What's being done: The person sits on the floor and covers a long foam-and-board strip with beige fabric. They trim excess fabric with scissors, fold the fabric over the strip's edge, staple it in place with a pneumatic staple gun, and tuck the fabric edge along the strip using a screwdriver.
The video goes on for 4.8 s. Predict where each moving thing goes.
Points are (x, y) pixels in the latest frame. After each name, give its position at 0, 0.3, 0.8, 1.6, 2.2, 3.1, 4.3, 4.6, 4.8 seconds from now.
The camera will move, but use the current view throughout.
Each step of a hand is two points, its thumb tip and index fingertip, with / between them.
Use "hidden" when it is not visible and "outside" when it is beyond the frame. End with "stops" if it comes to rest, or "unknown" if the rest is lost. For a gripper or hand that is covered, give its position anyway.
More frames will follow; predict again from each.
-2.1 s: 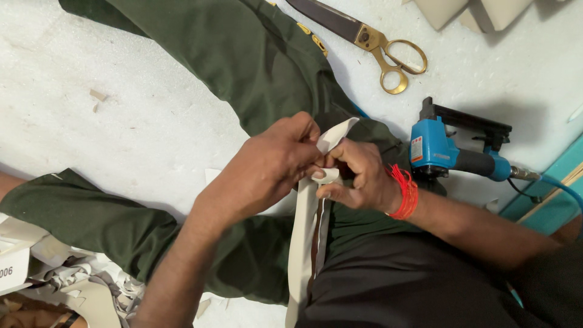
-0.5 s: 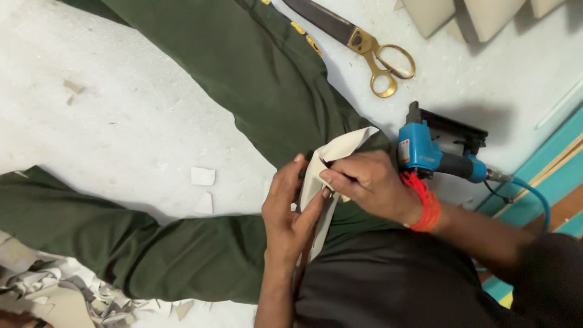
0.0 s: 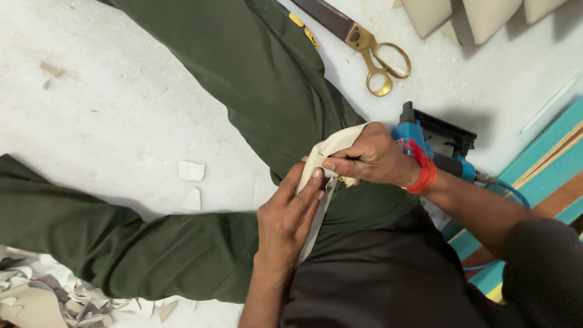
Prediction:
long strip covered in beige fabric: (314, 223) (314, 226) (312, 227) (305, 232) (310, 239) (316, 240) (316, 239) (310, 244) (307, 243)
blue pneumatic staple gun: (432, 146) (432, 146) (432, 146) (432, 146) (432, 146) (468, 173) (456, 154) (426, 156) (426, 163)
small screwdriver with pale yellow handle: (349, 181) (341, 183) hidden hidden hidden hidden hidden hidden (421, 198)
left hand: (318, 193)/(318, 168) (317, 192)/(312, 164) (313, 192)/(311, 164) (308, 193)/(317, 163) (323, 201)/(334, 156) (338, 183)/(346, 140) (331, 183)/(339, 147) (327, 192)/(289, 157) (324, 192)/(294, 158)
right hand: (327, 166)/(325, 158) (322, 169)/(321, 158) (313, 179)/(327, 178) (325, 176)/(331, 173) (361, 162)/(354, 157) (458, 204)/(443, 181) (443, 179)/(456, 136) (428, 173)/(439, 131) (410, 180)/(397, 163)

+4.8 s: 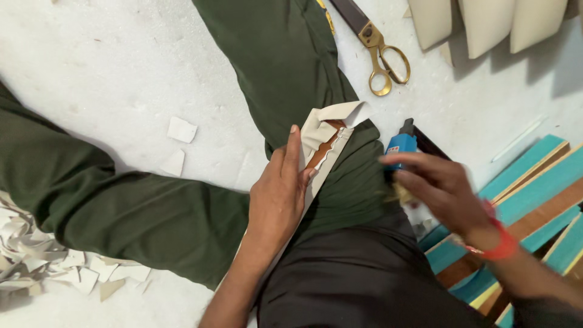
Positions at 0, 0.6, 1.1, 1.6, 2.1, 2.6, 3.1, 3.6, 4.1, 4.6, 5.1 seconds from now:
long strip covered in beige fabric: (287, 217) (285, 205) (282, 202) (283, 200) (286, 202) (287, 203) (287, 203) (289, 202) (290, 205) (290, 202) (285, 214)
blue pneumatic staple gun: (412, 155) (412, 155) (412, 155) (412, 155) (412, 155) (411, 159) (441, 171) (393, 179) (400, 181) (397, 185) (426, 153)
small screwdriver with pale yellow handle: (402, 193) (342, 175) (343, 177) (343, 177) (350, 175) (429, 162) hidden hidden hidden hidden hidden
left hand: (312, 171)/(291, 127) (312, 174)/(289, 129) (313, 171)/(299, 147) (314, 173)/(311, 145) (305, 182)/(324, 140) (314, 181)/(333, 140) (320, 177)/(336, 140) (323, 177)/(333, 152) (320, 175)/(335, 150) (324, 174)/(335, 150) (287, 220)/(274, 175)
right hand: (393, 175)/(383, 158) (324, 154)/(327, 156) (328, 151)/(326, 151) (328, 153)/(331, 157) (338, 151)/(338, 157) (407, 187)/(433, 146) (421, 203)/(423, 190) (395, 204)/(388, 182) (408, 208)/(411, 177) (403, 208)/(395, 187) (425, 174)/(435, 139)

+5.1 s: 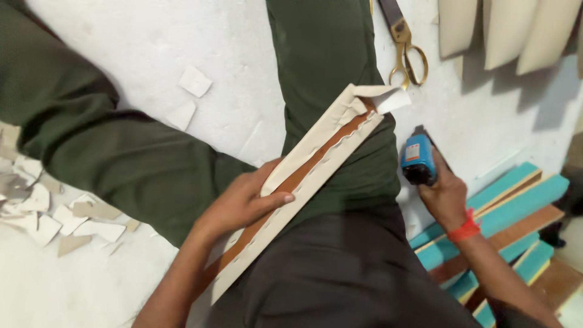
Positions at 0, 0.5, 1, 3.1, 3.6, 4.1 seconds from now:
long strip covered in beige fabric: (290, 187) (207, 120) (219, 120) (232, 99) (240, 103) (230, 104)
small screwdriver with pale yellow handle: hidden (365, 139) (220, 66) hidden hidden hidden
left hand: (292, 191)/(284, 147) (207, 81)/(170, 53) (224, 125)/(178, 72) unknown
right hand: (416, 180)/(431, 148) (366, 146)/(358, 130) (231, 52)/(217, 52) outside/(226, 15) unknown

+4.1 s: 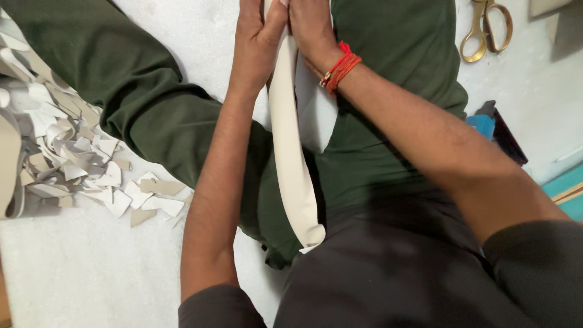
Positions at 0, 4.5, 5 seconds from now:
long strip covered in beige fabric: (283, 82) (286, 95) (282, 81)
left hand: (281, 5)/outside (284, 32)/(273, 6) unknown

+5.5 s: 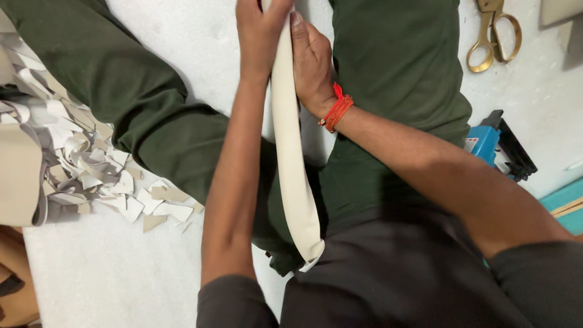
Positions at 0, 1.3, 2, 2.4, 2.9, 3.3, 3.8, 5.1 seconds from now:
long strip covered in beige fabric: (285, 100) (390, 112) (400, 99) (403, 100) (407, 91) (405, 89) (403, 90) (387, 95)
blue pneumatic staple gun: (495, 148) (487, 146) (472, 121) (465, 127) (498, 98) (491, 98) (489, 110) (520, 120)
left hand: outside (386, 94)/(393, 19) (395, 102)/(401, 19) (394, 105)/(404, 18) (399, 100)/(406, 13) (396, 100)/(399, 15) (395, 100)/(394, 18) (411, 82)/outside
right hand: (298, 22)/(280, 39) (468, 169)/(514, 132) (471, 145)/(468, 129) (467, 146)/(462, 121) (481, 131)/(482, 109) (484, 124)/(481, 95) (483, 127)/(492, 85) (417, 33)/(417, 50)

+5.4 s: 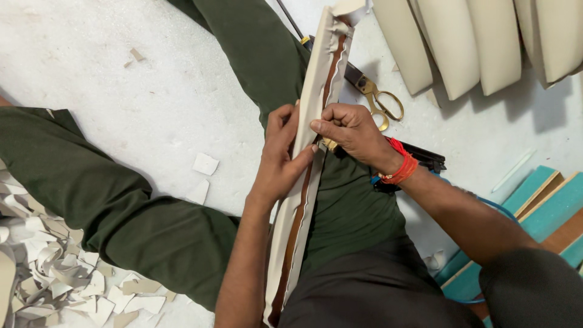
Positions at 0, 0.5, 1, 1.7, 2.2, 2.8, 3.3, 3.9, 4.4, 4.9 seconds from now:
long strip covered in beige fabric: (307, 169) (308, 171) (308, 170) (311, 177) (310, 173) (311, 171) (312, 169) (273, 166) (235, 180) (242, 183)
blue pneumatic staple gun: (407, 169) (407, 169) (407, 169) (395, 164) (362, 130) (367, 139) (360, 161) (410, 171) (403, 186) (403, 186)
small screwdriver with pale yellow handle: (329, 143) (330, 144) (328, 144) hidden hidden hidden hidden hidden (295, 180) (232, 159)
left hand: (313, 152)/(305, 108) (314, 143)/(300, 87) (307, 129)/(299, 88) (316, 132)/(307, 90) (313, 134)/(307, 89) (317, 142)/(306, 90) (313, 157)/(304, 91) (269, 225)/(251, 179) (256, 206)/(209, 178) (263, 222)/(214, 197)
right hand: (316, 124)/(321, 132) (317, 127)/(322, 135) (316, 125)/(319, 134) (400, 184)/(404, 143) (366, 164)/(370, 148) (382, 165)/(386, 149) (380, 179)/(372, 161) (415, 197)/(412, 160) (302, 172)/(295, 170) (221, 149)/(227, 156)

